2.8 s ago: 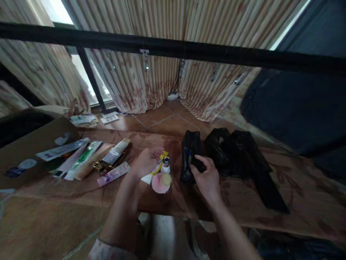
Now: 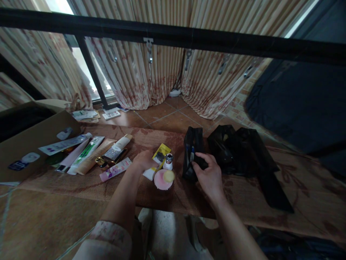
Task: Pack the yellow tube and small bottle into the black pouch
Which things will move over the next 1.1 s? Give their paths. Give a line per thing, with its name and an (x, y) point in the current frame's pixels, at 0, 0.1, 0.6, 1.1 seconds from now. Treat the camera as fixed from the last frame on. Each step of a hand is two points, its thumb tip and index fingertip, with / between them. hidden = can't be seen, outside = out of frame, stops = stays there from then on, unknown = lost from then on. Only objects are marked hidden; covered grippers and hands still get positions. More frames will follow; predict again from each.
yellow tube with white cap: hidden (158, 159) (155, 145) (154, 148)

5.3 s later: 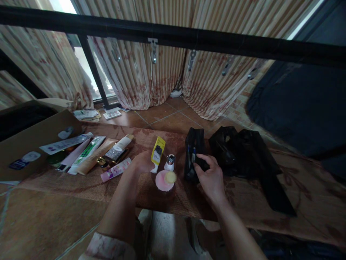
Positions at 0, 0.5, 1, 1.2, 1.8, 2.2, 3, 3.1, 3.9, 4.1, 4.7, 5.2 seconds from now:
yellow tube with white cap: (157, 154) (157, 154) (158, 154) (158, 154) (157, 155) (158, 153) (157, 140) (153, 137) (156, 141) stops
left hand: (153, 168)/(155, 163) (153, 165)/(155, 164) (154, 161)/(153, 162) (154, 161)/(153, 161) (155, 159)/(153, 157) (160, 163)/(152, 156) (161, 153)/(163, 146) (159, 151)/(164, 141) (136, 131)/(172, 146) (138, 131)/(171, 147) (142, 131)/(169, 147) (143, 133)/(169, 145)

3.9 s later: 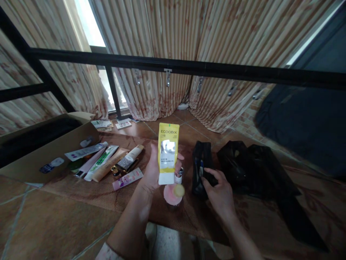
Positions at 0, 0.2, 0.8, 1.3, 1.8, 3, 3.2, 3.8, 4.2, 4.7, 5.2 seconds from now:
left hand: (151, 143)/(182, 159) (152, 143)/(182, 159) (156, 144)/(180, 160) (157, 146)/(180, 158) stops

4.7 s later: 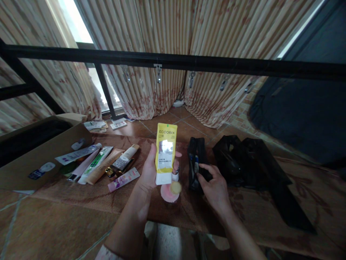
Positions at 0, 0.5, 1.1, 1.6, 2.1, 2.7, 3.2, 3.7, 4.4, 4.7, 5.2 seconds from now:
left hand: (153, 143)/(180, 155) (153, 143)/(180, 155) (153, 143)/(180, 155) (154, 143)/(180, 155) (154, 143)/(181, 155) (154, 143)/(180, 155) (155, 143)/(180, 154) (155, 143)/(180, 154) (155, 143)/(180, 153) (156, 143)/(180, 153) (161, 145)/(180, 150)

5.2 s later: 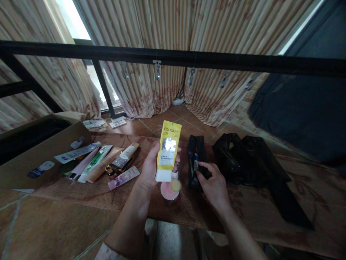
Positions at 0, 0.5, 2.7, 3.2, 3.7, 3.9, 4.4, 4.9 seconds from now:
yellow tube with white cap: (168, 151) (168, 150) hidden (169, 160) stops

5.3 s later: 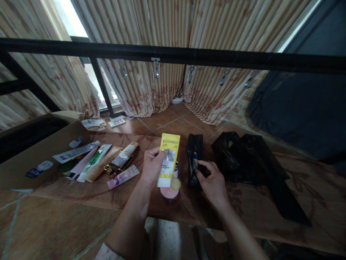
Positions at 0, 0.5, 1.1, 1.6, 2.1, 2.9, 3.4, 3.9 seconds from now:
left hand: (169, 152)/(170, 156) (170, 154)/(172, 152) (168, 151)/(169, 150) (166, 146)/(167, 151) (169, 150)/(169, 151) stops

